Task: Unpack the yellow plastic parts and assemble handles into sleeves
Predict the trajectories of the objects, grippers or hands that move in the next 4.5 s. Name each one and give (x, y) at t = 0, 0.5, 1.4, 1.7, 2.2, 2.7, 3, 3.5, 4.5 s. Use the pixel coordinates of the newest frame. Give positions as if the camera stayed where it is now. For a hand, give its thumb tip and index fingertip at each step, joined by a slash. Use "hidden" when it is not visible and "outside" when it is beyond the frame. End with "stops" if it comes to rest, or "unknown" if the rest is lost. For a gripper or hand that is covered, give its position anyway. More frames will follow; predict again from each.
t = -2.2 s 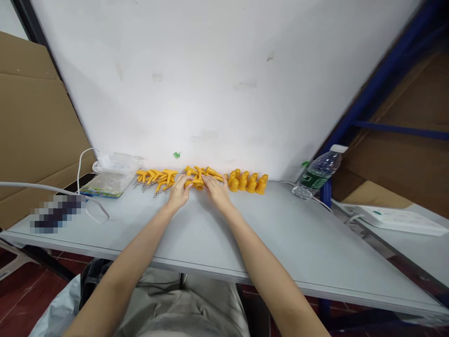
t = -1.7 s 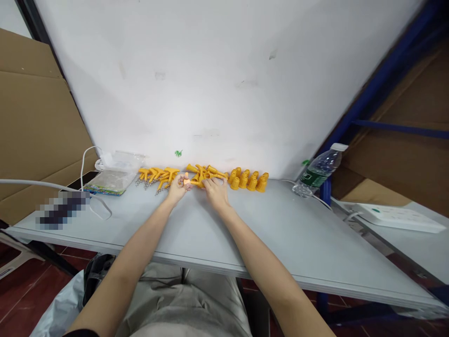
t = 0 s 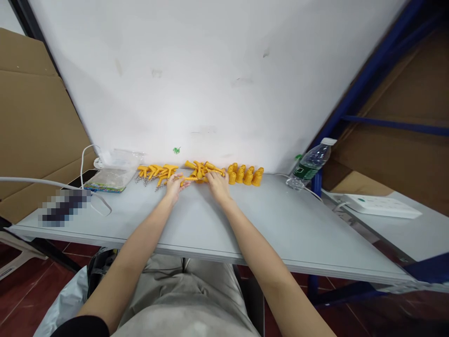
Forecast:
yellow corkscrew handle: (185, 179) (172, 174) (171, 172) (171, 173) (170, 170) hidden hidden hidden hidden
yellow plastic sleeve: (205, 178) (245, 180) (241, 179) (242, 179) stops
yellow corkscrew handle: hidden (199, 167) (199, 167) (199, 167) (199, 167) (199, 167) (198, 166) (196, 157) (187, 176)
yellow plastic sleeve: hidden (200, 177) (200, 177) (200, 177) (200, 177) (200, 177) (200, 175) (196, 168) (198, 181)
left hand: (186, 177)/(181, 175) (172, 170)/(169, 173) (174, 177)/(173, 168) (176, 176)/(180, 167) (178, 174)/(178, 168) (187, 170)/(189, 170) (203, 177)/(198, 175) (198, 167)/(198, 173) (188, 180)/(192, 172)
right hand: (210, 178)/(204, 178) (244, 179)/(246, 178) (238, 178)/(236, 177) (231, 177)/(229, 176) (225, 180)/(222, 178) (224, 180)/(221, 178) (224, 181)/(221, 178) (212, 176)/(210, 175) (199, 185)/(195, 177)

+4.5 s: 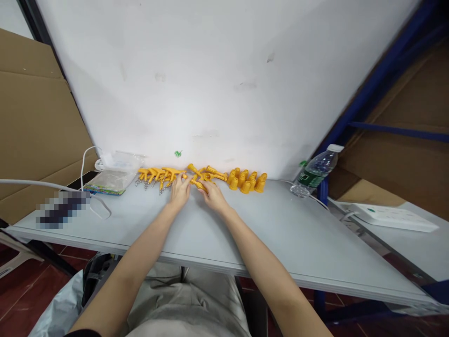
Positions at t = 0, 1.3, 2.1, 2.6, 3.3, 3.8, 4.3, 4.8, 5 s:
yellow corkscrew handle: (188, 180) (191, 185) (179, 176) (180, 175) (176, 166) (177, 173) hidden hidden hidden
yellow plastic sleeve: (199, 185) (203, 186) (228, 178) (241, 180) (260, 182) (256, 189) stops
yellow plastic sleeve: hidden hidden (192, 180) (192, 180) (192, 180) (192, 180) (194, 179) (189, 170) (196, 178)
left hand: (188, 184)/(193, 176) (190, 190)/(195, 184) (183, 180)/(179, 175) (185, 179)/(180, 165) (178, 168)/(178, 167) (181, 179)/(183, 171) (196, 179)/(193, 177) (190, 174)/(188, 170) (192, 181)/(194, 175)
right hand: (200, 189)/(196, 181) (204, 188)/(200, 184) (223, 179)/(226, 175) unknown

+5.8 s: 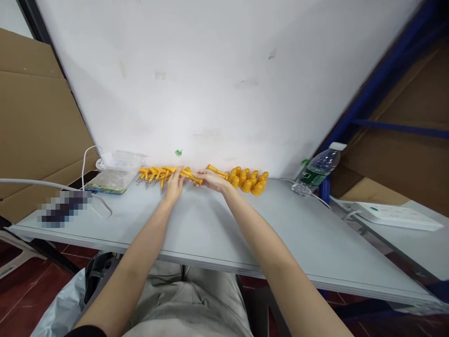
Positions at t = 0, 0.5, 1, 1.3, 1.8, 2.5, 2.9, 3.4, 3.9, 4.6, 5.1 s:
yellow corkscrew handle: (180, 172) (182, 178) (181, 174) (174, 174) (167, 171) (173, 169) (173, 170) hidden hidden hidden hidden
yellow plastic sleeve: (194, 178) (196, 188) (214, 170) (270, 176) (270, 188) stops
yellow corkscrew handle: hidden hidden hidden hidden hidden hidden hidden (196, 182) (188, 169) (196, 183) (192, 183)
yellow plastic sleeve: hidden hidden (189, 172) (189, 172) (189, 172) (189, 172) (189, 172) (189, 171) (191, 161) (208, 181) (204, 183)
left hand: (183, 177)/(184, 166) (179, 181)/(187, 171) (183, 178)/(181, 174) (177, 174)/(177, 174) (178, 181)/(176, 168) (180, 178)/(182, 174) (185, 175)/(185, 170) (201, 185)/(198, 181) (193, 168)/(194, 167) (205, 193)/(205, 192) (191, 187)/(194, 181)
right hand: (190, 175)/(190, 177) (190, 183)/(192, 188) (217, 172)/(212, 169) (266, 176)/(271, 171) (263, 185)/(263, 180) (257, 181)/(260, 170) (240, 179)/(238, 170) (236, 180)/(233, 172) (234, 178)/(230, 170) (214, 181)/(209, 178) (206, 185)/(200, 182)

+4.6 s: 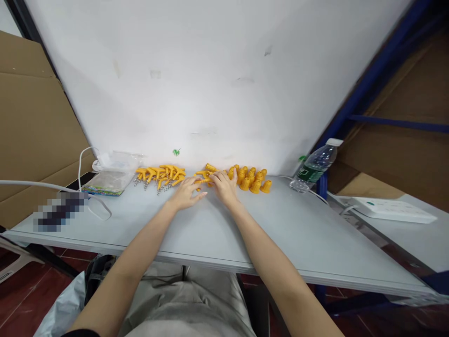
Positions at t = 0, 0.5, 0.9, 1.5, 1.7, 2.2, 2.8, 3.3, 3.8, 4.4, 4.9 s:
yellow corkscrew handle: (194, 183) (190, 183) (191, 186) (189, 185) (181, 179) (166, 174) (169, 173) hidden hidden hidden hidden
yellow plastic sleeve: (206, 181) (202, 183) (205, 185) (210, 182) (227, 179) (242, 184) stops
yellow corkscrew handle: hidden hidden hidden hidden hidden hidden hidden (221, 175) (206, 176) (187, 179) (190, 180)
yellow plastic sleeve: hidden hidden hidden hidden hidden hidden hidden (210, 168) (208, 171) (198, 180) (202, 182)
left hand: (204, 193)/(203, 191) (190, 186)/(192, 181) (191, 189)/(192, 183) (188, 189)/(190, 183) (183, 182)/(183, 178) (170, 177)/(171, 173) (184, 181)/(178, 173) (178, 180)/(181, 173) (179, 182)/(177, 173) (186, 180)/(190, 175) (189, 183)/(193, 177)
right hand: (212, 180)/(207, 178) (204, 185)/(199, 181) (207, 184)/(203, 184) (213, 182)/(208, 182) (224, 178)/(224, 176) (236, 183)/(241, 181) (229, 178)/(232, 175) (207, 183)/(205, 170) (211, 175)/(208, 172) (200, 186)/(199, 187) (205, 184)/(200, 182)

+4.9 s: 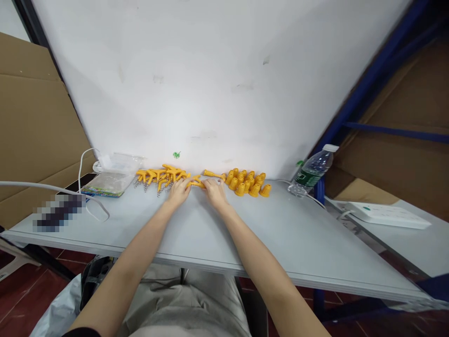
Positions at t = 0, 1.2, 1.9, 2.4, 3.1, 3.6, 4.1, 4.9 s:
yellow corkscrew handle: (189, 183) (188, 186) (190, 182) (190, 185) (179, 179) (170, 178) (172, 178) hidden
yellow plastic sleeve: (201, 184) (201, 187) (202, 184) (204, 184) (221, 181) (236, 184) (245, 191) (245, 191)
left hand: (189, 185)/(193, 180) (188, 189)/(187, 180) (189, 184)/(189, 173) (192, 188)/(191, 181) (183, 181)/(182, 176) (175, 179)/(177, 173) (185, 185)/(178, 171) (183, 177)/(181, 171)
right hand: (205, 187)/(200, 184) (203, 186)/(198, 186) (205, 186)/(201, 186) (206, 184)/(202, 183) (221, 182)/(222, 179) (232, 185)/(236, 183) (216, 184)/(217, 177) (213, 190)/(214, 189)

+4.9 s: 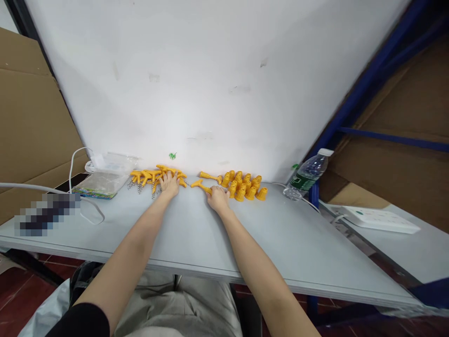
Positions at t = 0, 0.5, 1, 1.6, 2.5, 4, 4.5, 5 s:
yellow corkscrew handle: (196, 184) (187, 182) (184, 188) (176, 179) (167, 176) hidden hidden hidden
yellow plastic sleeve: (208, 190) (199, 185) (199, 188) (214, 185) (226, 186) (232, 191) stops
left hand: (178, 178)/(176, 172) (184, 184)/(188, 175) (184, 190)/(183, 181) (176, 182)/(173, 178) (169, 181)/(173, 174) (73, 206)/(60, 197) unknown
right hand: (209, 192)/(209, 191) (202, 187)/(197, 183) (201, 189)/(198, 186) (212, 185)/(213, 182) (223, 188)/(225, 184) (209, 181)/(207, 179) (207, 179)/(205, 177) (205, 180)/(206, 175)

